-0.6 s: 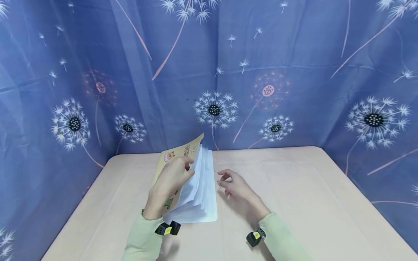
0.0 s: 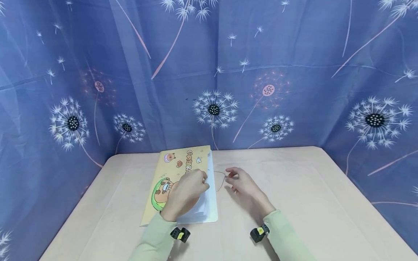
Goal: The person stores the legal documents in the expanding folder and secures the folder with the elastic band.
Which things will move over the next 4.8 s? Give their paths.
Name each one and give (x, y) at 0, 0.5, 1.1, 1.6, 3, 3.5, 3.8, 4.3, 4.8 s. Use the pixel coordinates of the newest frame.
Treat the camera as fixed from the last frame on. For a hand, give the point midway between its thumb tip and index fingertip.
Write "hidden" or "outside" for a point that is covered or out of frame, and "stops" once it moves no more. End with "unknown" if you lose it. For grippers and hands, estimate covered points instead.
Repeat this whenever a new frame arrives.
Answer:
left hand: (204, 186) (212, 197) (205, 193) (198, 183) stops
right hand: (228, 175) (232, 177) (229, 178) (218, 174) (199, 179) (197, 180) stops

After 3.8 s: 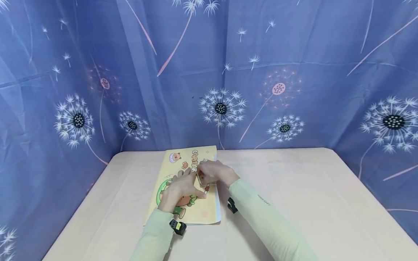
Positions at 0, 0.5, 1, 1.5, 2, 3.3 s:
right hand: (203, 180) (202, 181) (204, 182) (206, 180) (213, 180) (218, 179)

